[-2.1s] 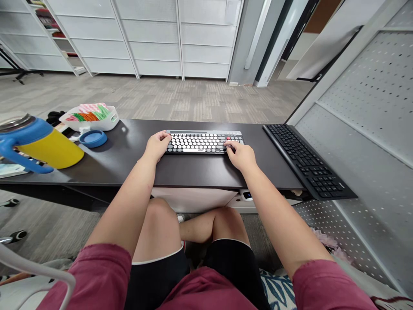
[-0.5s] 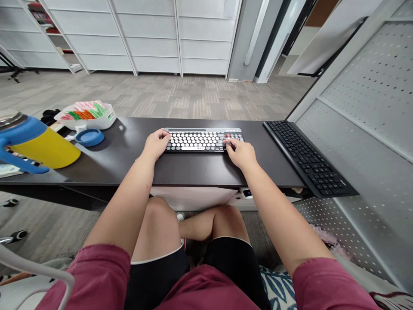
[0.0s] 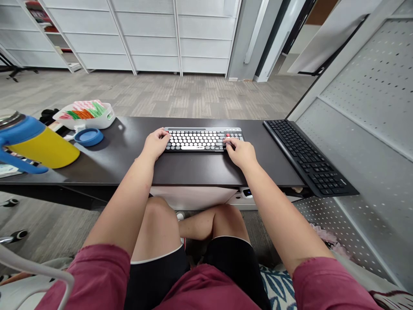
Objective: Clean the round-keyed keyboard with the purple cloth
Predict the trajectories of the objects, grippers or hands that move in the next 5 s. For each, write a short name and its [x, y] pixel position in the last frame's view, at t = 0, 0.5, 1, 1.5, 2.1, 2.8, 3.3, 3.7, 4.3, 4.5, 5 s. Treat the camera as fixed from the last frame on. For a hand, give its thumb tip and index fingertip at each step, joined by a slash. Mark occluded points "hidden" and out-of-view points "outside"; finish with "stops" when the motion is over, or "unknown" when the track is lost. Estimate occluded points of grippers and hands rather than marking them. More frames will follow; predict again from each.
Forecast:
small purple cloth: [232, 146] [232, 146] [233, 145] [234, 145] [231, 144] [236, 142] [240, 140] [233, 142] [251, 134] [232, 143] [231, 144]
right hand: [229, 145]/[223, 143] [229, 145]/[224, 142] [230, 143]/[224, 141] [230, 142]/[223, 140] [229, 143]/[224, 142] [236, 142]/[233, 141] [242, 138]/[238, 135] [235, 143]/[232, 140] [249, 137]/[249, 130] [235, 144]/[231, 137] [231, 145]/[227, 139]

